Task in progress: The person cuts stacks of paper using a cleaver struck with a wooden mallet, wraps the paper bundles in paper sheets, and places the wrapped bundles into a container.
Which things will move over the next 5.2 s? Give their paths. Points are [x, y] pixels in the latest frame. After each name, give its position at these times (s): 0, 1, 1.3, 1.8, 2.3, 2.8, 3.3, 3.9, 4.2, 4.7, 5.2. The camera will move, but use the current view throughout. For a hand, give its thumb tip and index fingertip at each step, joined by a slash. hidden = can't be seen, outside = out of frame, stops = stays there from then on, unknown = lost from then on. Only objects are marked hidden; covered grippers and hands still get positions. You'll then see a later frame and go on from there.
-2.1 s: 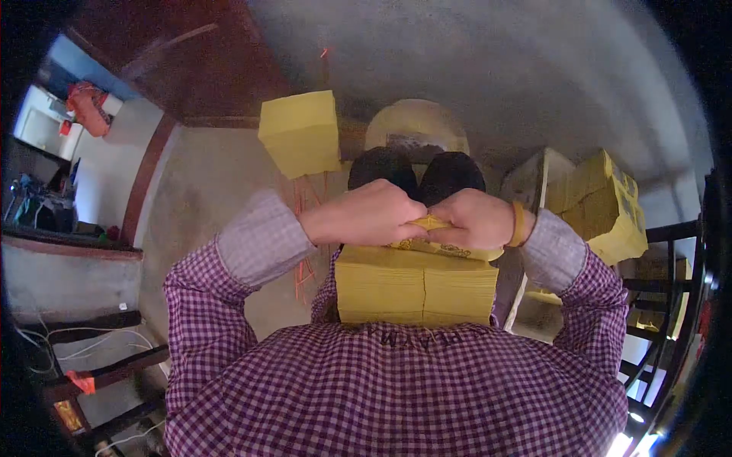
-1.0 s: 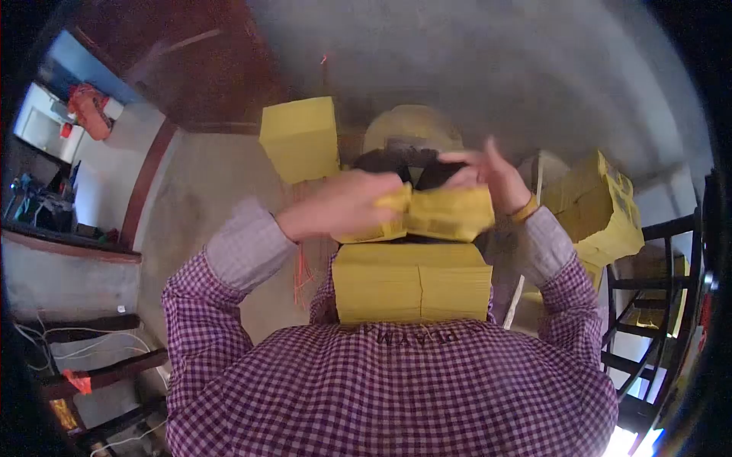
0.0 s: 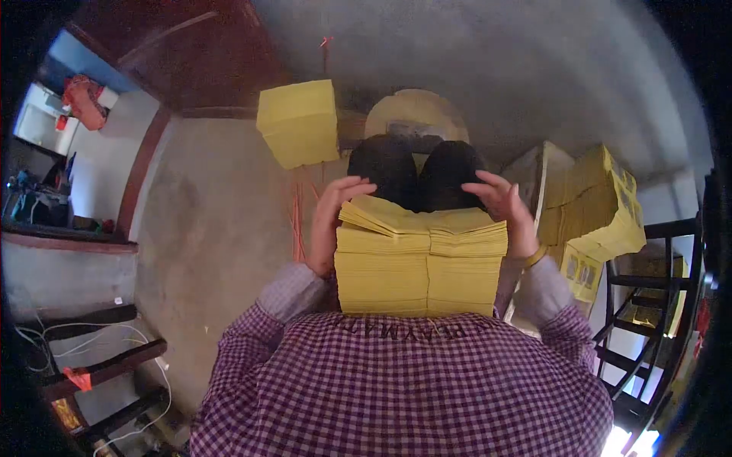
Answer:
thick stack of yellow foil-printed paper: [420, 272] [422, 259] [452, 154] [474, 53] [432, 68] [430, 78] [426, 97] [432, 68] [430, 74] [431, 72] [428, 77]
left hand: [347, 194]/[362, 189] [379, 262]/[343, 207] [440, 84]/[420, 48] [396, 80]/[429, 79] [377, 57]/[390, 60] [392, 59]/[404, 72] [386, 131]/[380, 90] [392, 67]/[395, 73] [395, 60]/[408, 71] stops
right hand: [517, 184]/[482, 172] [421, 249]/[413, 205] [513, 142]/[481, 131] [515, 97]/[492, 79] [493, 77]/[462, 80] [464, 79]/[453, 88] [451, 139]/[449, 108] [469, 84]/[457, 91] [473, 77]/[455, 83] [473, 74]/[454, 76] [469, 81]/[453, 86]

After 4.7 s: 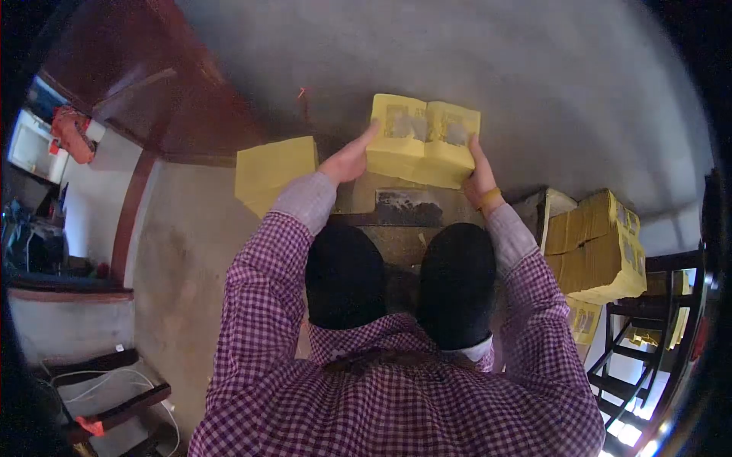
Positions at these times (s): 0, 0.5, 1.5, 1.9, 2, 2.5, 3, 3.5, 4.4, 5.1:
thick stack of yellow foil-printed paper: [423, 141] [418, 144] [601, 259] [601, 336] [602, 338] [594, 321] [589, 320] [593, 309] [575, 316] [575, 316]
left hand: [376, 122]/[397, 131] [374, 125]/[392, 131] [558, 273]/[567, 263] [593, 347]/[578, 309] [595, 347]/[580, 311] [594, 327]/[577, 297] [584, 324]/[571, 304] [450, 272]/[458, 264] [286, 195]/[283, 159] [269, 205]/[259, 173]
right hand: [472, 136]/[450, 136] [468, 144]/[448, 145] [609, 349]/[609, 298] [598, 367]/[603, 346] [601, 368]/[607, 346] [592, 348]/[590, 332] [580, 333]/[583, 325] [584, 331]/[587, 328] [579, 319]/[584, 304] [275, 174]/[278, 174]

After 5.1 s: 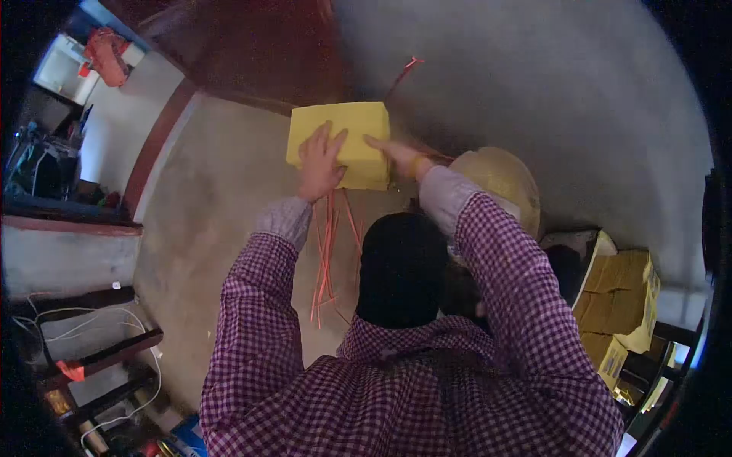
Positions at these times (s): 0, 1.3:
left hand: [343, 169]/[344, 131] [333, 177]/[321, 138]
right hand: [368, 138]/[363, 138] [350, 132]/[345, 136]

